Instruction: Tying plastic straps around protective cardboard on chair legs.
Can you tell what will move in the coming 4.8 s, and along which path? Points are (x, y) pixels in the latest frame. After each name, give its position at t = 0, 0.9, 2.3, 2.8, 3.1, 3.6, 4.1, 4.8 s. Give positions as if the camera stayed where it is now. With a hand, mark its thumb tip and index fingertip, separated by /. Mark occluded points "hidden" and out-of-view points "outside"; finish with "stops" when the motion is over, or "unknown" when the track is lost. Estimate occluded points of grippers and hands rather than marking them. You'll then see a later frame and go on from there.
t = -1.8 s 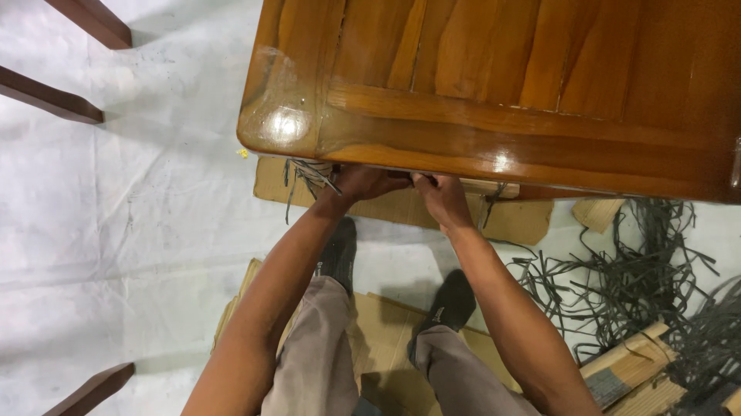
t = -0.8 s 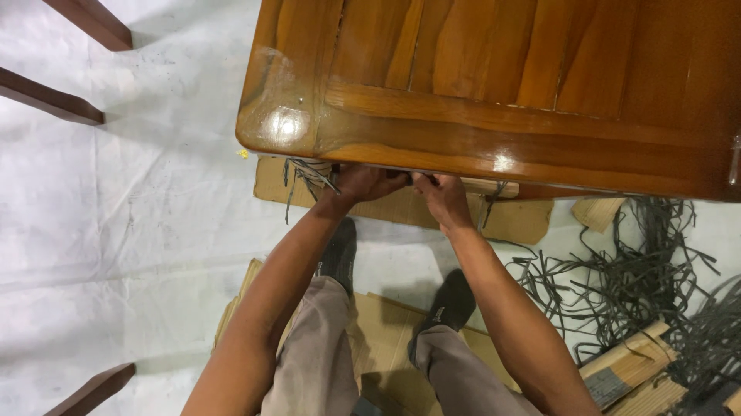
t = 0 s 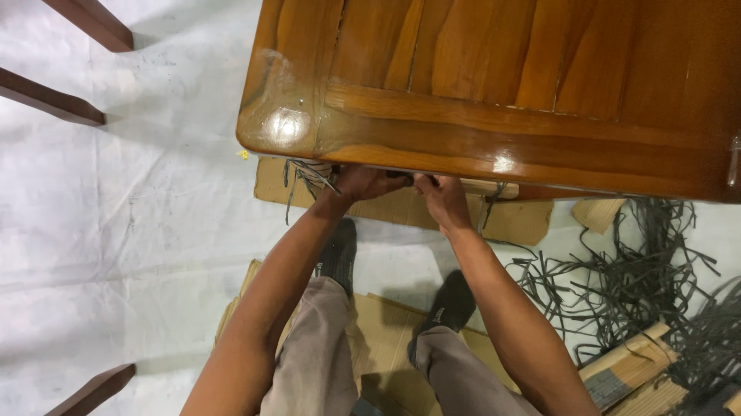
left hand: (409, 179)/(406, 156) (406, 179)/(406, 160) (406, 174)/(403, 160) (404, 175)/(402, 157) (405, 177)/(402, 158) (406, 170)/(405, 157) (403, 179)/(403, 159) (396, 169)/(400, 152)
right hand: (416, 174)/(412, 173) (407, 178)/(412, 176) (413, 174)/(419, 174) (413, 174)/(418, 174) (409, 176)/(413, 174) (414, 175)/(410, 180) (414, 173)/(411, 179) (414, 188)/(419, 188)

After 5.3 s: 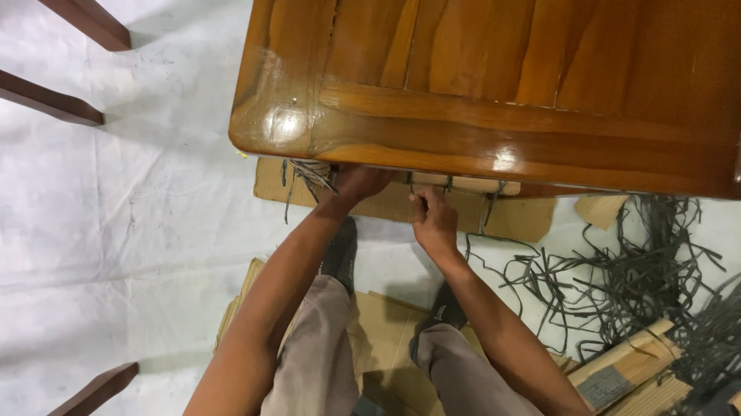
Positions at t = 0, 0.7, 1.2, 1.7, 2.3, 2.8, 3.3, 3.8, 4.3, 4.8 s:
dark plastic strap: hidden hidden hidden hidden hidden (548, 288) (554, 276) (443, 294) (409, 235) (457, 236)
left hand: (387, 163)/(386, 147) (414, 177)/(404, 156) (395, 185)/(390, 143) (371, 282)/(370, 264) (359, 275)/(359, 266) (352, 270)/(355, 261) (296, 278)/(305, 244) outside (484, 384)/(495, 363) (452, 238)/(425, 231)
right hand: (412, 195)/(418, 196) (408, 254)/(415, 259) (405, 266)/(407, 265) (421, 275)/(418, 269) (496, 301)/(497, 294) (557, 301)/(550, 293) (587, 306)/(568, 282) (415, 264)/(411, 248) (392, 206)/(389, 199) (432, 194)/(430, 195)

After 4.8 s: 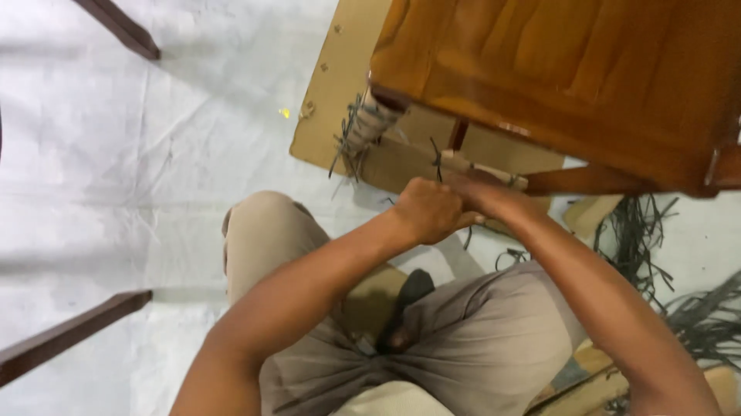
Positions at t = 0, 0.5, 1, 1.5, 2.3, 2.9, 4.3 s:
dark plastic strap: (468, 232) (458, 221) (441, 203) (405, 221) (407, 190) (393, 189) (387, 185)
left hand: (475, 225)/(450, 218) (422, 174)/(422, 170) (396, 167)/(399, 160) (401, 171)/(397, 165) (404, 163)/(409, 152) (407, 156)/(402, 145) (392, 154)/(383, 155)
right hand: (453, 192)/(450, 193) (451, 204)/(458, 200) (447, 209)/(455, 207) (398, 212)/(410, 213) (398, 186)/(397, 182) (395, 183)/(389, 180) (381, 189)/(379, 200)

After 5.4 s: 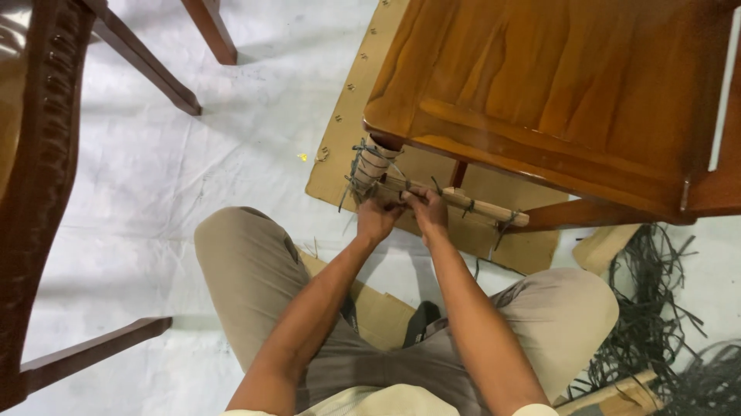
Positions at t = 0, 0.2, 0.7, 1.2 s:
left hand: (402, 207)/(401, 202) (404, 211)/(401, 204) (398, 208)/(400, 201) (406, 192)/(403, 191)

